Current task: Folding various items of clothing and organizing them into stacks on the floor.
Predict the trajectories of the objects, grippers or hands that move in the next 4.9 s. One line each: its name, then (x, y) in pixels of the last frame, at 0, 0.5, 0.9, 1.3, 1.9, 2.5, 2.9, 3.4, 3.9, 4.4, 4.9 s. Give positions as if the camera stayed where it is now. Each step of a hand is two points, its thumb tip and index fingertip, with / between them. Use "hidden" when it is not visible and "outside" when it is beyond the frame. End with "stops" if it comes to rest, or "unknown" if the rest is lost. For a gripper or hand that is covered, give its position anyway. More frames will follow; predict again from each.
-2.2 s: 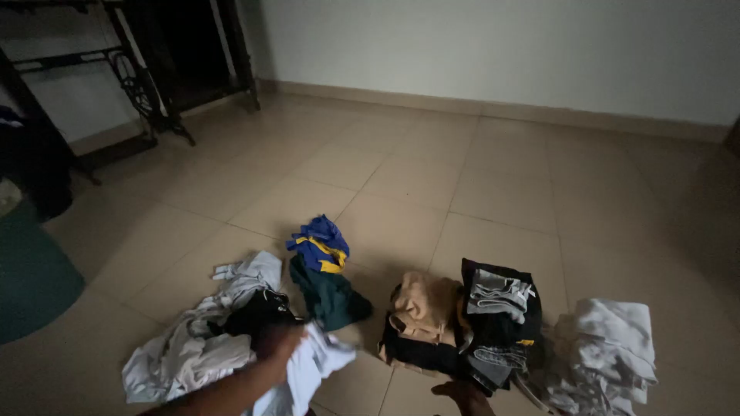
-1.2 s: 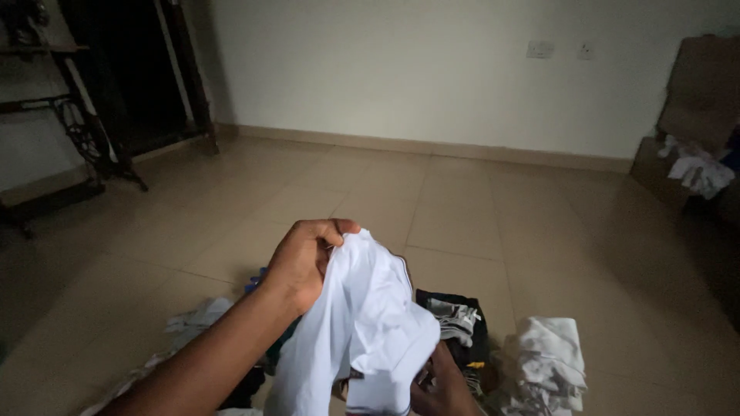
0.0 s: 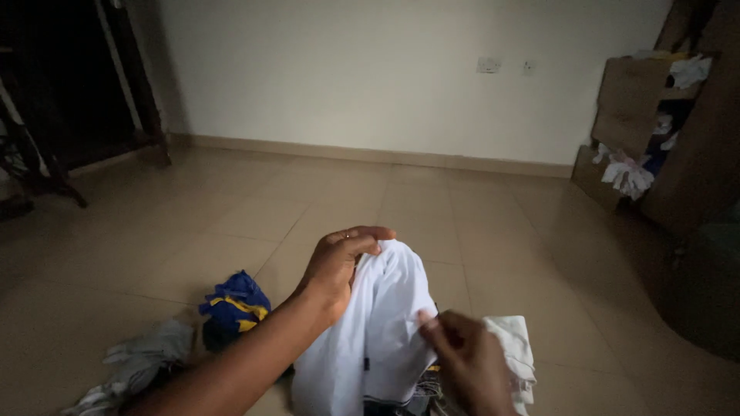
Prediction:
white polo shirt with striped collar: (372, 335) (405, 340) (424, 343) (452, 323) (504, 312) (487, 309) (457, 317) (472, 341) (477, 344) (459, 338) (458, 348)
left hand: (373, 250)/(385, 238) (359, 257)/(372, 245) (374, 273)/(388, 263) (398, 252)/(425, 287) (451, 364)/(459, 299) (447, 317)/(435, 276) (442, 265)/(437, 250) (419, 278)/(428, 258) (411, 278)/(418, 262) (419, 253)/(412, 262) (395, 253)/(391, 262)
right hand: (430, 316)/(434, 334) (476, 289)/(474, 294) (502, 258)/(487, 260) (548, 219)/(538, 223) (593, 209)/(579, 210) (594, 221)/(573, 210) (596, 255)/(589, 241) (583, 273)/(593, 238) (587, 291)/(595, 275) (562, 297)/(548, 302) (560, 330)/(541, 303)

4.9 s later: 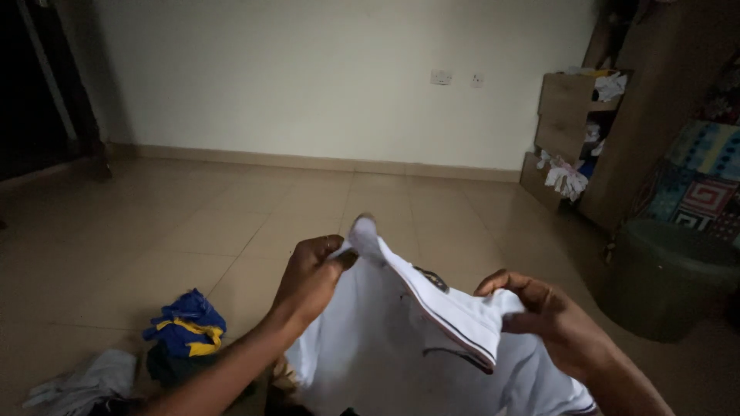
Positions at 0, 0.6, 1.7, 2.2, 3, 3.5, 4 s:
white polo shirt with striped collar: (410, 347) (433, 350) (458, 342) (424, 333) (401, 328) (460, 320) (449, 330)
left hand: (346, 256)/(343, 266) (377, 284)/(376, 287) (392, 306)/(363, 292) (403, 270)/(369, 301) (409, 255)/(408, 273) (460, 323)/(422, 272) (421, 302)/(407, 295)
right hand: (503, 321)/(486, 297) (500, 284)/(500, 303) (502, 270)/(499, 282) (464, 275)/(474, 279) (444, 274)/(448, 264) (455, 271)/(458, 265) (488, 276)/(490, 290)

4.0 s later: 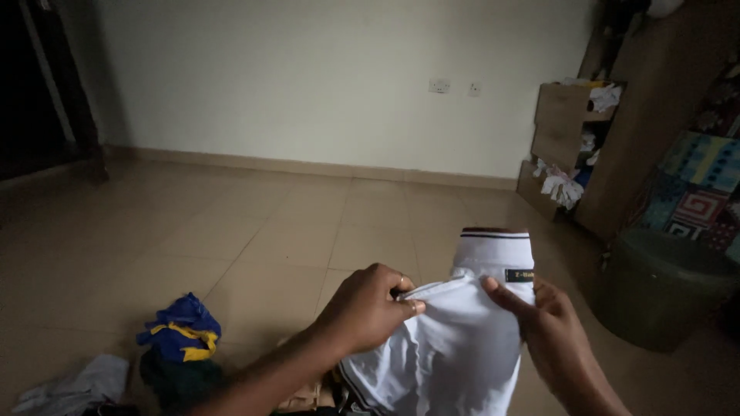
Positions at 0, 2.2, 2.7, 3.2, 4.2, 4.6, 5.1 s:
white polo shirt with striped collar: (451, 341) (430, 347) (446, 331) (452, 333) (393, 307) (421, 289) (451, 294)
left hand: (423, 312)/(409, 305) (384, 287)/(390, 288) (381, 259)/(412, 283) (443, 328)/(445, 291) (371, 263)/(373, 288) (372, 268)/(396, 286) (400, 287)/(412, 299)

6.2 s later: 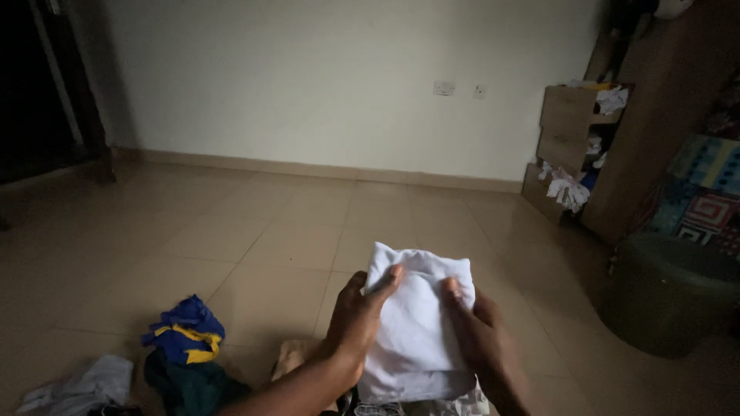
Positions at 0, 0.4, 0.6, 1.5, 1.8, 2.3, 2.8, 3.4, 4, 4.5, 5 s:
white polo shirt with striped collar: (419, 324) (411, 337) (407, 332) (405, 306) (411, 304) (400, 301) (418, 309) (441, 302) (462, 325) (462, 333) (458, 345)
left hand: (398, 271)/(390, 276) (382, 271)/(380, 288) (368, 269)/(378, 289) (390, 282)/(388, 307) (385, 287)/(384, 316) (375, 288)/(373, 329) (410, 315)/(398, 306) (405, 318)/(398, 338) (386, 338)/(383, 352) (377, 342)/(372, 355) (374, 345)/(368, 357)
right hand: (451, 286)/(440, 301) (439, 297)/(439, 300) (420, 320)/(424, 316) (418, 324)/(413, 325) (418, 329)/(417, 316) (428, 322)/(414, 338) (435, 338)/(420, 334) (457, 335)/(449, 345) (473, 341)/(467, 339) (472, 358)/(464, 354) (462, 365)/(465, 378)

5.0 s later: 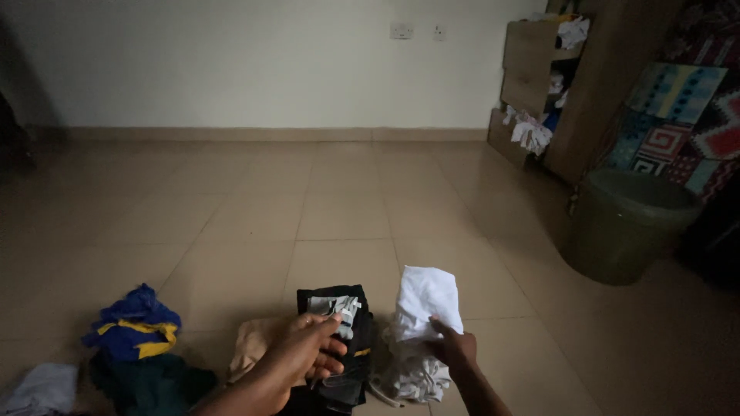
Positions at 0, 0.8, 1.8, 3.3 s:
right hand: (433, 321)/(437, 333) (413, 321)/(419, 293) (413, 320)/(423, 294) (415, 335)/(428, 303)

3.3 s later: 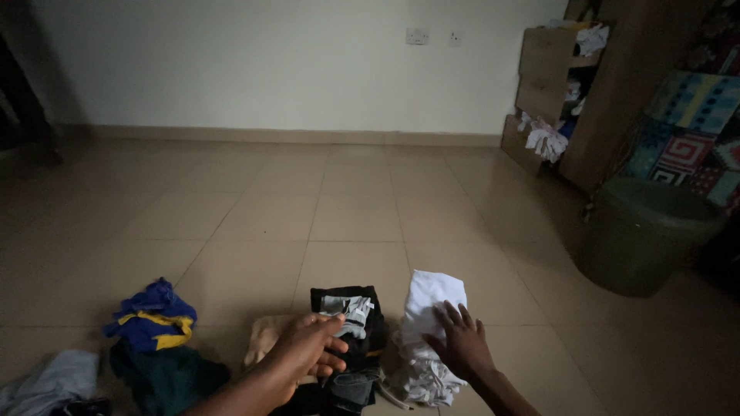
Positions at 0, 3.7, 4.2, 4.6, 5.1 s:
blue and yellow long-sleeve shirt: (153, 315) (142, 236) (182, 186) (177, 233) (202, 283)
left hand: (339, 316)/(336, 329) (131, 190)/(121, 195) (193, 104)/(174, 100) (239, 111)/(195, 92) (275, 159)/(205, 117)

